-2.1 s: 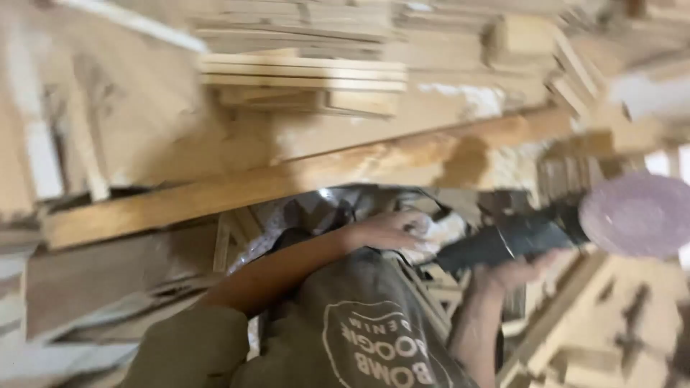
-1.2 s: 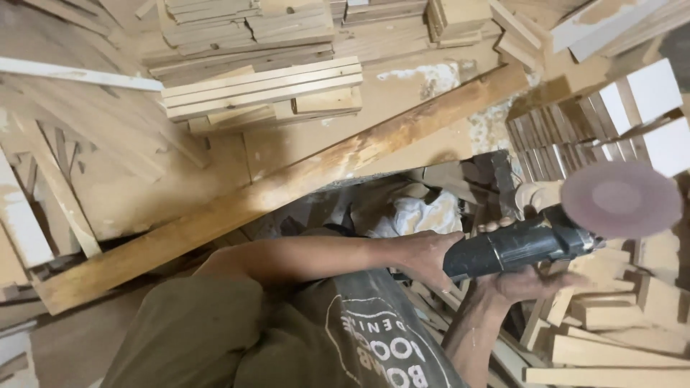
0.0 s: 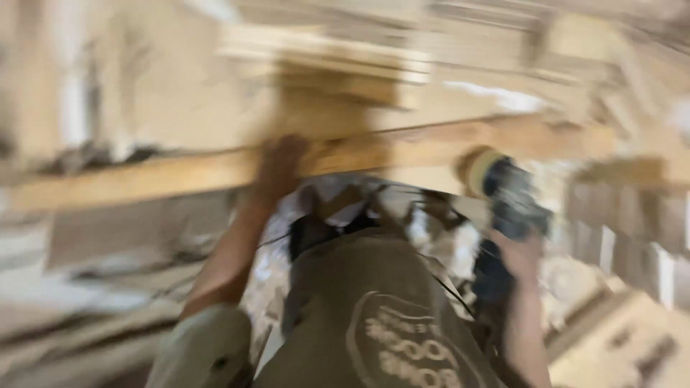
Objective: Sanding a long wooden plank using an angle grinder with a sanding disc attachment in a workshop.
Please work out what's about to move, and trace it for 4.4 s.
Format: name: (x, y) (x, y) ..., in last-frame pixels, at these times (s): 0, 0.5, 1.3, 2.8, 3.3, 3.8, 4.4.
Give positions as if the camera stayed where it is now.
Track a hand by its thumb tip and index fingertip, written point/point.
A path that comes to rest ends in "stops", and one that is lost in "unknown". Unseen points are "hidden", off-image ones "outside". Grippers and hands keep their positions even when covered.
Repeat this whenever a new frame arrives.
black angle grinder with yellow pad: (510, 210) (454, 179) (549, 146) (437, 175) (519, 171) (503, 215) (464, 181)
long wooden plank: (323, 157) (316, 150) (333, 146) (309, 147) (303, 148) (347, 149) (323, 151)
worn pale purple sanding disc: (475, 170) (430, 148) (517, 118) (410, 144) (496, 139) (483, 169) (443, 148)
left hand: (307, 179)/(307, 141) (346, 128)/(335, 112) (346, 129)/(337, 114) (343, 128)/(336, 115) (354, 141)/(344, 117) (374, 173)/(376, 135) (283, 144)/(281, 121)
right hand: (484, 225)/(515, 220) (438, 200)/(459, 184) (527, 166)/(547, 160) (427, 193)/(443, 176) (497, 187)/(512, 185) (481, 222)/(500, 224) (443, 198)/(463, 188)

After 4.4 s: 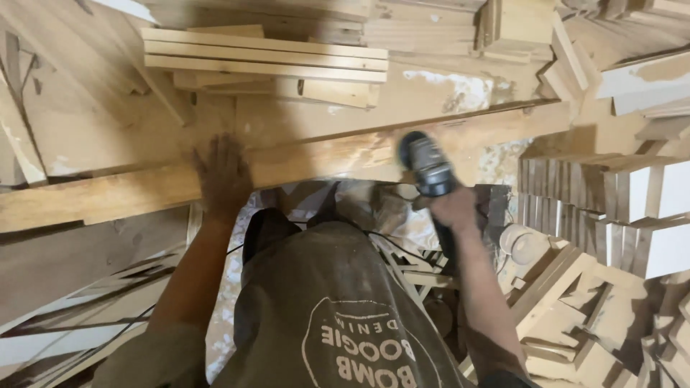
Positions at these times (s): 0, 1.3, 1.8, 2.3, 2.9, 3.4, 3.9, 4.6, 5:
black angle grinder with yellow pad: (433, 180) (392, 187) (434, 180) (491, 177) (486, 168) (451, 189) (441, 182) (395, 175) (393, 170)
long wooden plank: (286, 164) (275, 162) (282, 163) (290, 162) (291, 163) (341, 159) (337, 159) (309, 161) (303, 162)
worn pale purple sanding disc: (410, 148) (368, 156) (411, 150) (468, 146) (460, 141) (422, 157) (413, 154) (369, 147) (367, 143)
left hand: (240, 162)/(234, 137) (241, 158)/(235, 146) (240, 156)/(236, 149) (242, 157)/(237, 146) (256, 169)/(242, 142) (327, 182)/(322, 146) (209, 161)/(199, 148) (196, 160)/(190, 153) (198, 162)/(193, 155)
right hand: (416, 201)/(432, 185) (378, 211)/(398, 196) (407, 203)/(430, 189) (460, 196)/(479, 185) (447, 190)/(469, 178) (433, 209)/(456, 195) (418, 203)/(439, 190) (373, 200)/(394, 184) (373, 197)/(398, 182)

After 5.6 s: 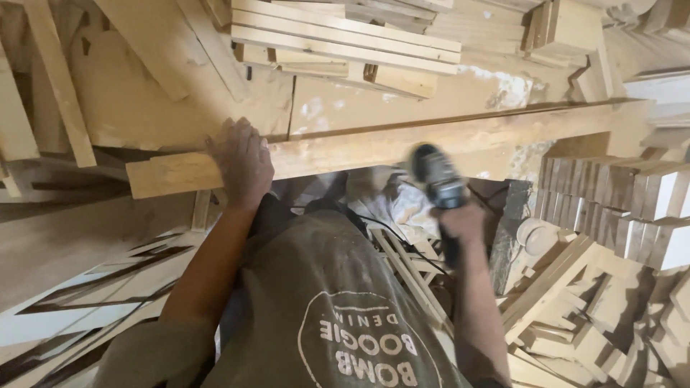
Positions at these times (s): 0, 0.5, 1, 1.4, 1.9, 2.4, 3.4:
black angle grinder with yellow pad: (444, 189) (407, 198) (420, 171) (269, 175) (280, 217) (219, 218) (266, 206)
long wooden plank: (383, 145) (385, 146) (384, 147) (387, 173) (412, 152) (403, 148) (406, 148)
worn pale purple sanding disc: (420, 161) (381, 167) (391, 138) (248, 121) (276, 172) (205, 178) (264, 169)
left hand: (261, 140)/(255, 131) (261, 139)/(254, 131) (289, 164)/(278, 152) (322, 185)/(280, 179) (314, 229)/(276, 231) (259, 230)/(228, 235) (287, 236)/(252, 222)
right hand: (425, 212)/(443, 198) (401, 221)/(419, 205) (401, 195)/(415, 184) (310, 216)/(298, 172) (419, 125)/(420, 104) (421, 124)/(427, 103) (424, 125)/(430, 122)

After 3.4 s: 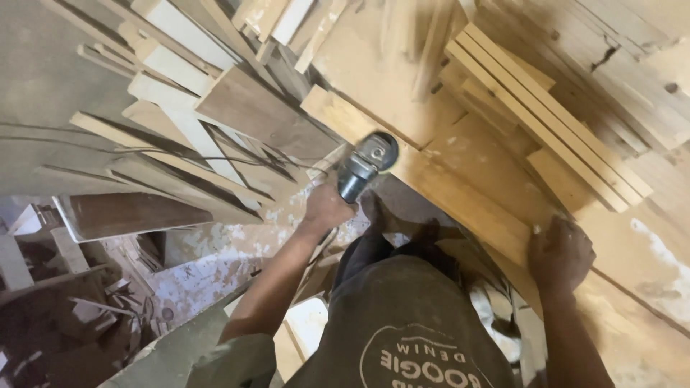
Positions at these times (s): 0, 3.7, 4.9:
black angle grinder with yellow pad: (358, 172) (461, 166) (441, 381)
long wooden plank: (501, 228) (366, 196) (493, 222)
worn pale purple sanding disc: (381, 148) hidden (493, 357)
left hand: (350, 204)/(339, 174) (440, 247)/(432, 198) (434, 205)/(463, 189)
right hand: (540, 231)/(550, 234) (449, 186)/(453, 168) (420, 368)/(440, 377)

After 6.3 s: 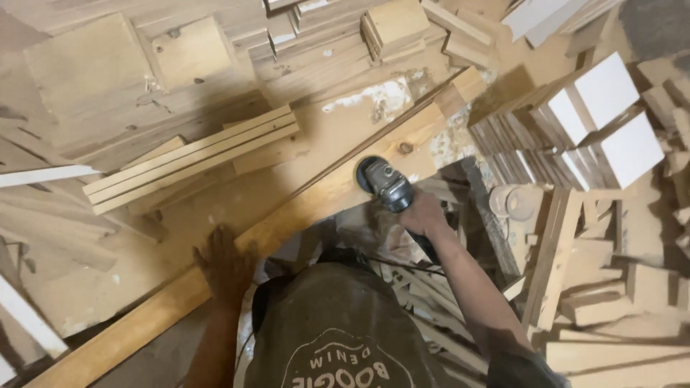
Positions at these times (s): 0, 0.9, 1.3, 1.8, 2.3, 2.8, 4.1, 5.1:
black angle grinder with yellow pad: (395, 192) (458, 126) (426, 166) (398, 193) (387, 187) (377, 189) (361, 226) (458, 149)
long wooden plank: (264, 234) (273, 234) (267, 237) (268, 237) (257, 243) (250, 250) (255, 245) (259, 241)
worn pale purple sanding disc: (370, 172) (432, 110) (398, 150) (372, 175) (360, 169) (352, 174) (334, 209) (434, 133)
right hand: (391, 216)/(403, 197) (437, 144)/(455, 138) (431, 190)/(439, 195) (394, 218)/(411, 204) (384, 209)/(398, 200) (367, 220)/(383, 199) (356, 254)/(373, 232) (441, 172)/(450, 165)

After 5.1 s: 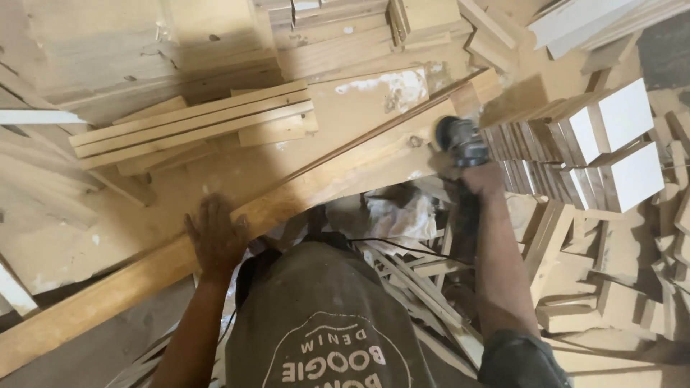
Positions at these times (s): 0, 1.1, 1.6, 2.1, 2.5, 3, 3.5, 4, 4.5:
black angle grinder with yellow pad: (467, 151) (408, 158) (379, 172) (337, 180) (340, 171) (334, 181) (332, 187) (334, 185) (342, 179)
long wooden plank: (250, 219) (277, 195) stops
worn pale purple sanding disc: (445, 131) (454, 87) (415, 131) (370, 254) (403, 226) outside outside outside outside
fresh dark maroon sanding disc: hidden hidden hidden hidden hidden hidden hidden outside (527, 26)
left hand: (243, 217)/(224, 201) (353, 189)/(351, 180) (365, 210)/(349, 200) (314, 214)/(304, 193) (326, 210)/(311, 177) (324, 222)/(303, 176) (322, 216)/(302, 184) (327, 221)/(311, 193) (333, 214)/(318, 194)
right hand: (447, 172)/(456, 166) (425, 157)/(408, 134) (352, 202)/(357, 172) (382, 264)/(382, 256) (417, 227)/(415, 222) outside outside outside (532, 41)/(533, 31)

